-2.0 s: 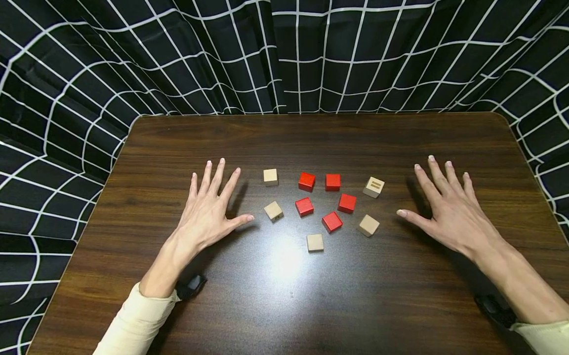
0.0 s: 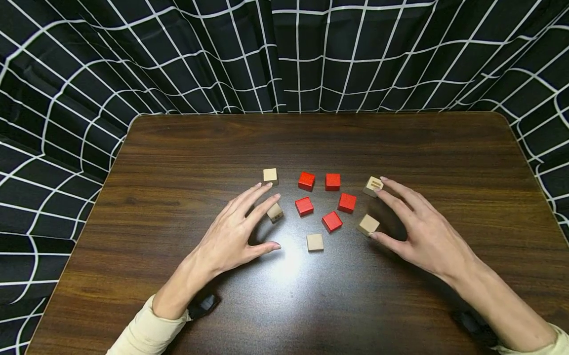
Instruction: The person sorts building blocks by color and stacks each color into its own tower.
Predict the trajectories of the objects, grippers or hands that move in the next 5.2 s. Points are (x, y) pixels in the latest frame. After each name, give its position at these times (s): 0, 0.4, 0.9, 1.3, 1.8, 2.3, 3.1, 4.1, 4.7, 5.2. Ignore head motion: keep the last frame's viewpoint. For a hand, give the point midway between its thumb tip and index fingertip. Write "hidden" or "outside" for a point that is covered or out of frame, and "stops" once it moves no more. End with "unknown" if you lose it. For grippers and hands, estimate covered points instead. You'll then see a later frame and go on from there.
plain wooden block: (315, 243) (315, 243) (315, 243) (315, 243) (315, 243) (315, 243) (314, 243) (313, 246) (303, 244) (297, 242)
left hand: (285, 222) (291, 228) (301, 232) (306, 238) (310, 244) (313, 244) (314, 245) (315, 250) (305, 247) (298, 245)
right hand: (381, 213) (368, 221) (354, 231) (348, 237) (337, 244) (333, 244) (328, 243) (324, 247) (315, 246) (309, 245)

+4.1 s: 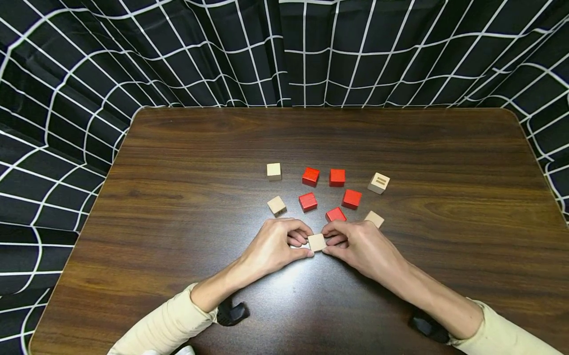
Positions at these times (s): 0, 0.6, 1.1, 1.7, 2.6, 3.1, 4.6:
plain wooden block: (317, 243) (307, 241) (301, 238) (289, 234) (273, 230) (269, 232) (266, 232)
left hand: (319, 246) (309, 244) (302, 241) (291, 237) (275, 233) (270, 233) (266, 235)
right hand: (328, 244) (319, 243) (313, 241) (301, 237) (286, 232) (280, 234) (279, 232)

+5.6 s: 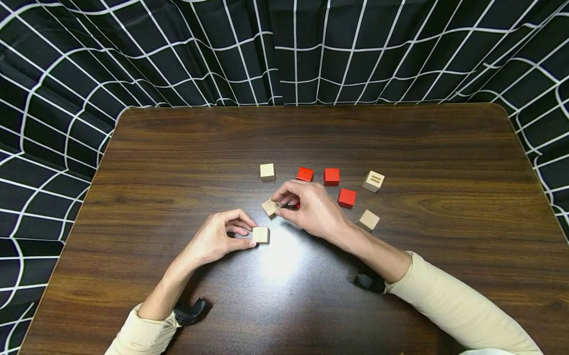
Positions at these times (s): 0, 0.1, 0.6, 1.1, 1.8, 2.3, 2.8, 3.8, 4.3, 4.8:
plain wooden block: (270, 208) (270, 208) (270, 208) (271, 208) (270, 206) (270, 205) (269, 198) (275, 212) (277, 219) (277, 226)
right hand: (281, 207) (281, 205) (280, 201) (279, 204) (279, 205) (279, 204) (279, 198) (286, 213) (288, 222) (288, 228)

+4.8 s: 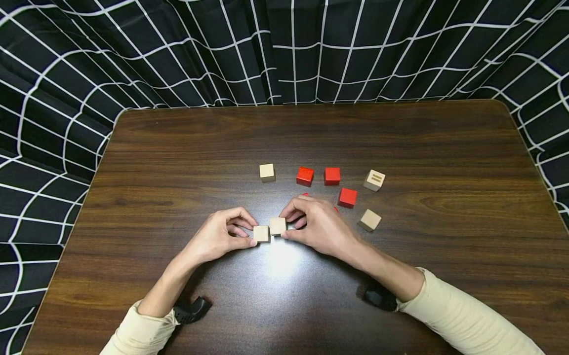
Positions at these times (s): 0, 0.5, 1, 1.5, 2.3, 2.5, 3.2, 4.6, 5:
right hand: (288, 229) (288, 234) (287, 236) (286, 234) (285, 232) (285, 229) (298, 216) (336, 199) (349, 199)

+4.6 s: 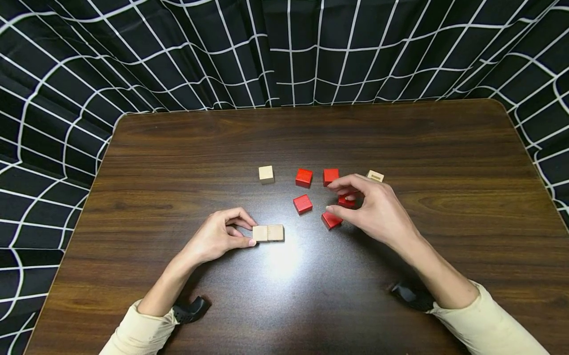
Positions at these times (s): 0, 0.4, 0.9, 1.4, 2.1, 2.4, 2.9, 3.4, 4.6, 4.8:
plain wooden block: (368, 221) (368, 221) (368, 221) (368, 221) (370, 218) (370, 218) (370, 218) (367, 212) (356, 201) (352, 199)
right hand: (335, 200) (347, 200) (359, 202) (367, 208) (369, 217) (371, 219) (371, 218) (371, 213) (361, 202) (358, 201)

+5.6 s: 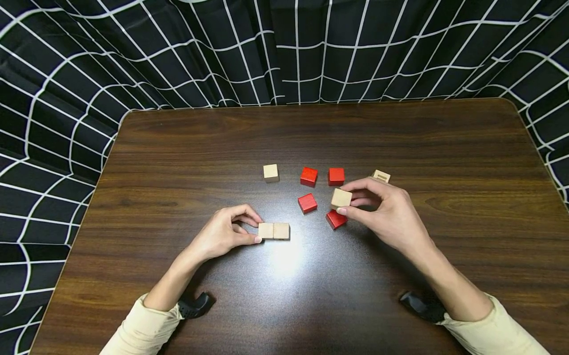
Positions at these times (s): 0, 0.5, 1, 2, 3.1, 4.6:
plain wooden block: (341, 199) (326, 203) (309, 210) (292, 216) (273, 222) (264, 227)
right hand: (347, 202) (331, 207) (314, 213) (295, 219) (280, 226) (271, 233)

